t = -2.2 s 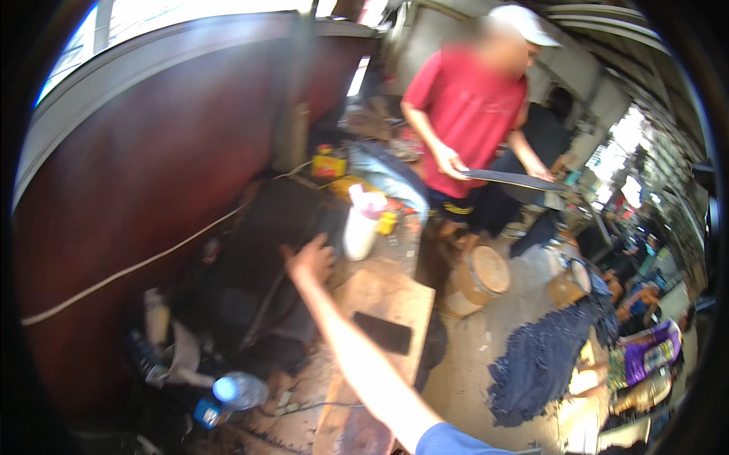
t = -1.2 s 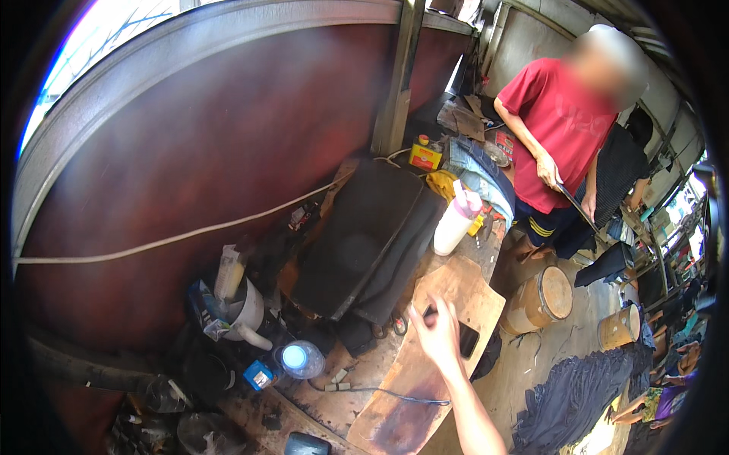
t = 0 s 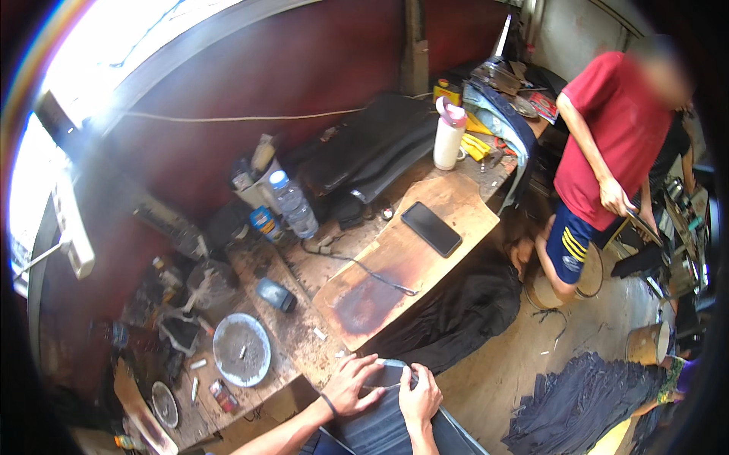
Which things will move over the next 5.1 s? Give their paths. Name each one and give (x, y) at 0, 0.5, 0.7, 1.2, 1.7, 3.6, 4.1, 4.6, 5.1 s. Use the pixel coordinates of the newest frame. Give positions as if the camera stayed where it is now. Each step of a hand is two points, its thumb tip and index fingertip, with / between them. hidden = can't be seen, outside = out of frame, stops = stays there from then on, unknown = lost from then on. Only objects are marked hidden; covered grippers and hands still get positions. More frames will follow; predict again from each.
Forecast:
gray ridged template pad: (382, 432) (387, 437) (386, 436) (400, 420) hidden (396, 406) outside hidden hidden
left hand: (383, 392)/(381, 364) (393, 383)/(386, 355) (397, 381)/(389, 354) (401, 369)/(384, 334) (401, 346)/(372, 308) (424, 404)/(409, 391) (441, 406)/(419, 398) (426, 413)/(405, 402) (555, 344)/(547, 340)
right hand: (408, 369)/(415, 365) (410, 363)/(417, 358) (414, 360)/(423, 356) (424, 351)/(432, 350) (426, 346)/(436, 341) outside outside (539, 400)/(541, 394) (600, 358)/(599, 360)

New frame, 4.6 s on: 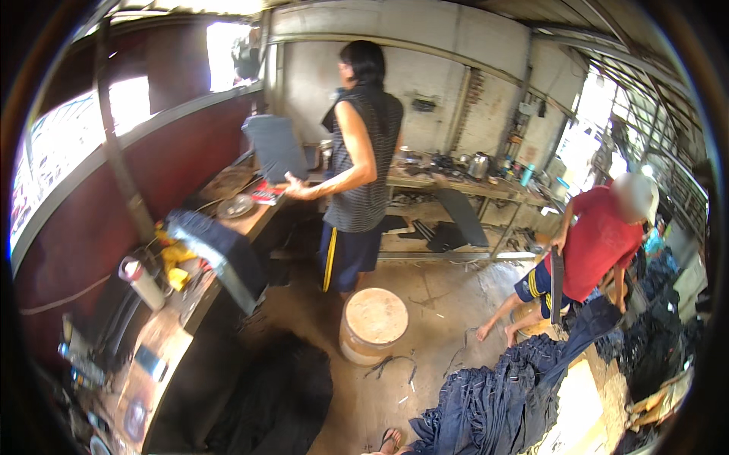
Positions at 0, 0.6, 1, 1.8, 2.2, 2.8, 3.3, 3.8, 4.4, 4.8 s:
left hand: outside (346, 412)/(337, 412) (427, 315)/(415, 326) (448, 256)/(446, 261) (445, 258)/(442, 268) (453, 246)/(449, 255) (454, 278)/(448, 290) (457, 400)/(459, 407) outside outside
right hand: outside (448, 385)/(451, 386) (454, 370)/(457, 372) (458, 311)/(458, 313) (466, 281)/(466, 284) (461, 268)/(461, 269) (458, 226)/(455, 223) (423, 333)/(415, 332) (346, 375)/(344, 371) (259, 429)/(256, 423)

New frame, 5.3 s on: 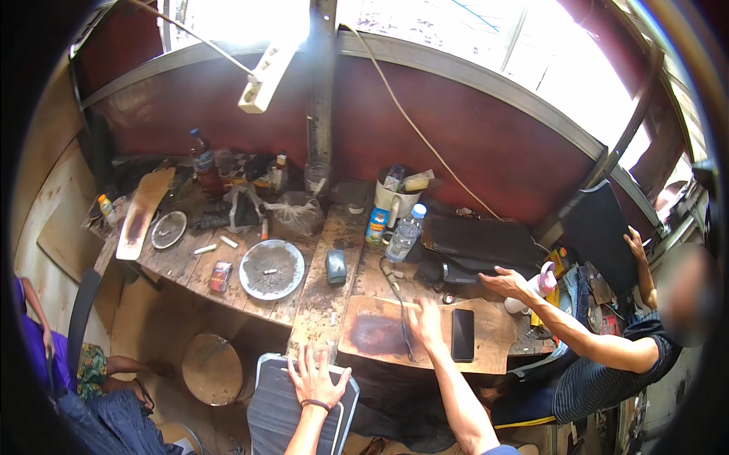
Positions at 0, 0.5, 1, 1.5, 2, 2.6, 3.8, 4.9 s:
dark folded sandpaper piece: (429, 271) (429, 263) (423, 306) (362, 249) (343, 230) stops
small gray roll: (398, 273) (398, 273) (398, 273) (398, 273) (398, 273) (387, 278) (415, 401) (449, 339)
small gray roll: (393, 283) (393, 283) (393, 283) (393, 283) (393, 283) (393, 283) (393, 283) (406, 350)
left hand: (348, 372)/(322, 348) (347, 375)/(323, 352) (347, 375)/(323, 352) (349, 373)/(326, 353) (353, 373)/(330, 354) (348, 374)/(325, 354) (389, 294)/(391, 281) (401, 359)/(400, 345)
right hand: (409, 309)/(416, 301) (416, 279)/(419, 269) (420, 321)/(432, 303) (357, 263)/(372, 257) (344, 244)/(354, 239) (383, 281)/(388, 275) (403, 409)/(407, 404) (429, 344)/(440, 340)

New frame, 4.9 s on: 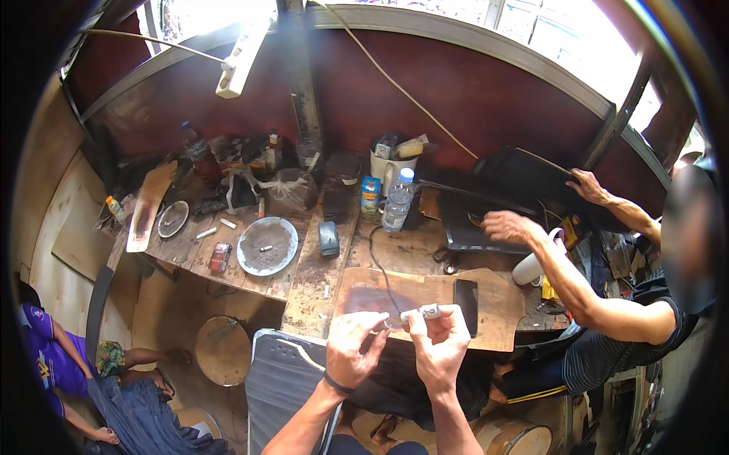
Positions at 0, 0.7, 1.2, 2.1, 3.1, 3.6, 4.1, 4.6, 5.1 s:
gray ridged template pad: (285, 398) (285, 398) (285, 398) (285, 398) (285, 398) (285, 398) (299, 424) (298, 423) (301, 414)
small gray roll: (427, 312) (402, 320) (376, 336) (413, 237) (400, 241) stops
small gray roll: (394, 323) (385, 329) (367, 343) hidden (390, 253) stops
left hand: (386, 332)/(383, 318) (376, 341)/(374, 324) (354, 356)/(348, 337) (330, 379)/(298, 350) (326, 378)/(292, 351) (328, 375)/(295, 347) (269, 398)/(262, 386) (272, 406)/(264, 390) (278, 383)/(269, 371)
right hand: (411, 317)/(424, 313) (390, 326)/(403, 326) (367, 341)/(376, 340) (417, 236)/(421, 236) (362, 360)/(370, 352) (315, 436)/(339, 416) (320, 429)/(346, 415) (322, 433)/(347, 421) (321, 436)/(345, 423)

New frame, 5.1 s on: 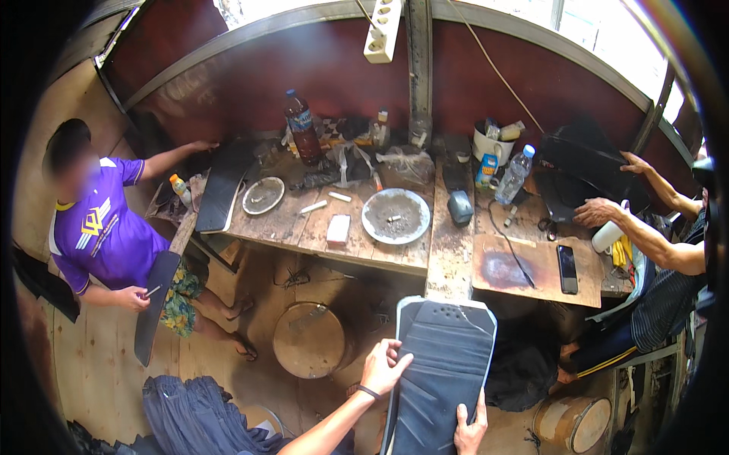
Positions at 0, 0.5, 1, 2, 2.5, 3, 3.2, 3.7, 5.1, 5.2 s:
gray ridged template pad: (439, 387) (446, 377) (444, 380) (438, 372) (428, 393) (425, 390) (428, 397) (420, 447) (440, 418) (441, 405)
left hand: (412, 358)/(398, 347) (416, 369)/(398, 361) (410, 371)/(392, 365) (458, 342)/(470, 331) (451, 363)/(472, 346) (448, 355)/(467, 336) (448, 359)/(470, 346) (470, 386)/(486, 370) (468, 382)/(487, 362) (462, 386)/(482, 366)
right hand: (461, 406)/(482, 388) (467, 410)/(485, 395) (470, 394)/(483, 398) (459, 405)/(487, 406) (460, 398)/(476, 412) (457, 389)/(475, 401) (457, 385)/(477, 394) (423, 453)/outside outside outside

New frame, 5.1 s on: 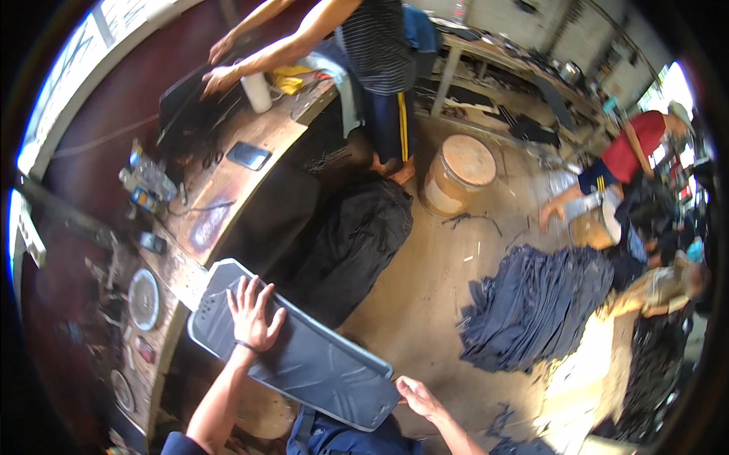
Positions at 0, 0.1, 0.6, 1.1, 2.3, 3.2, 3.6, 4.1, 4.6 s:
gray ridged template pad: (302, 353) (285, 349) (285, 349) (285, 349) (285, 349) (311, 354) (307, 358) (307, 358) (327, 367)
dark denim jeans: (353, 248) (353, 248) (353, 248) (355, 242) (447, 397) (403, 448) (423, 419) (406, 409) (359, 431)
left hand: (282, 310)/(270, 284) (283, 318)/(270, 291) (288, 335)/(252, 325) (293, 352)/(247, 356) (448, 396)/(438, 388) (452, 430)/(444, 424) (469, 416)/(465, 407) (447, 412)/(435, 409) (424, 440)/(419, 434)
right hand: (390, 380)/(390, 381) (419, 335)/(414, 336) (430, 274)/(435, 273) (394, 224)/(393, 217) (467, 418)/(458, 414) (408, 347)/(407, 342) (413, 353)/(410, 343) (432, 371)/(434, 348) (439, 367)/(434, 359)

